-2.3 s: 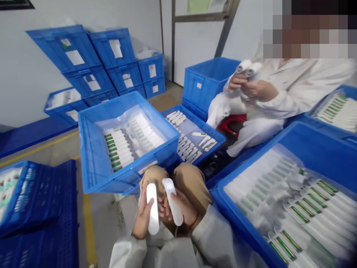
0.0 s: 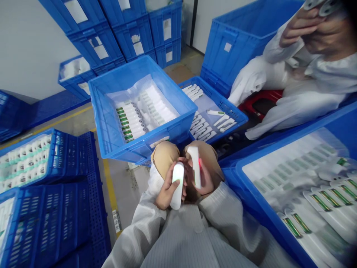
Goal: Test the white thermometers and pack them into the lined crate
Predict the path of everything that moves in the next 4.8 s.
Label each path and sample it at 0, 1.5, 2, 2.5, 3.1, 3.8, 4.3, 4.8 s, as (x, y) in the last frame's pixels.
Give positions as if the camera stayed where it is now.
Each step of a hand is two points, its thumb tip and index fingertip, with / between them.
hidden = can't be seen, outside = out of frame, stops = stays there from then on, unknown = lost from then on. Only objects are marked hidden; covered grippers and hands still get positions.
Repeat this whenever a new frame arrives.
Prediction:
white thermometer: (177, 186) (174, 170) (176, 171) (175, 171) (175, 171) (176, 171) (176, 173) (164, 184)
white thermometer: hidden (197, 172) (196, 171) (195, 171) (195, 170) (195, 170) (194, 171) (183, 178)
left hand: (181, 179)/(174, 162) (164, 157)/(177, 158) (167, 159)/(178, 158) (166, 159)/(178, 157) (167, 162)/(177, 158) (170, 161)/(179, 156) (177, 168)/(179, 159) (166, 174)/(171, 171)

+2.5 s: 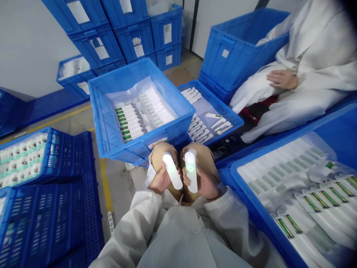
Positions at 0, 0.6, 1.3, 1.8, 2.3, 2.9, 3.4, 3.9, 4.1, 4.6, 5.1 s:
white thermometer: (172, 171) (173, 171) (174, 171) (173, 174) (161, 184) (163, 183) (165, 172) (168, 168) (170, 167) (173, 168) (173, 170)
white thermometer: (191, 171) (191, 171) (192, 171) (191, 171) (180, 178) (177, 177) (176, 170) (180, 166) (182, 163) (181, 163) (188, 164)
left hand: (164, 159)/(175, 158) (165, 162)/(175, 159) (167, 162)/(176, 156) (174, 169)/(177, 160) (163, 174)/(168, 172) (169, 173)/(169, 172) (175, 167)/(168, 165) (168, 159)/(172, 156) (164, 159)/(173, 156) (174, 164)/(176, 159) (179, 169)/(178, 157)
right hand: (195, 167)/(184, 160) (195, 165)/(184, 160) (194, 164)/(183, 161) (191, 168)/(184, 165) (176, 170)/(171, 176) (176, 170)/(170, 172) (176, 175)/(177, 178) (183, 172)/(185, 165) (182, 171)/(179, 174) (181, 172)/(176, 167) (184, 169)/(185, 163)

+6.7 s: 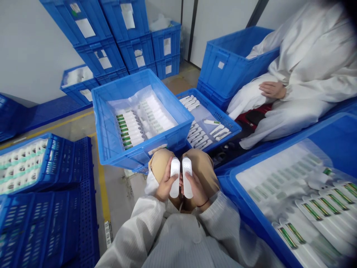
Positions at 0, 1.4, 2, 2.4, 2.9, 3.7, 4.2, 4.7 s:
white thermometer: (175, 177) (174, 178) (154, 192) (151, 192) (161, 190) stops
white thermometer: (187, 178) (187, 178) (180, 182) (180, 182) (178, 185) stops
left hand: (179, 174)/(170, 159) (177, 172)/(170, 160) (158, 183)/(149, 170) (154, 184)/(148, 170) (162, 181)/(157, 168) stops
right hand: (185, 171)/(182, 169) (184, 172)/(181, 168) (179, 174)/(171, 179) (180, 173)/(170, 179) (171, 182)/(170, 182) (172, 179)/(171, 181) stops

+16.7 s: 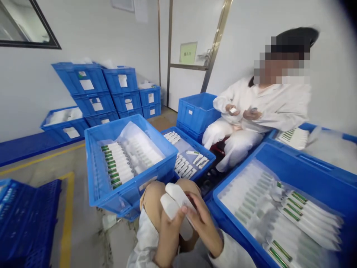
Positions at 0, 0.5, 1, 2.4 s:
white thermometer: (176, 215) (156, 224) (152, 227) (154, 230)
white thermometer: (181, 198) (184, 214) (174, 220) (171, 219)
left hand: (183, 204)/(178, 195) (158, 209)/(157, 211) (154, 213)/(145, 203) (158, 217)/(149, 207)
right hand: (185, 206)/(183, 194) (183, 207)/(177, 206) (172, 208)/(166, 214) (165, 217)/(161, 215)

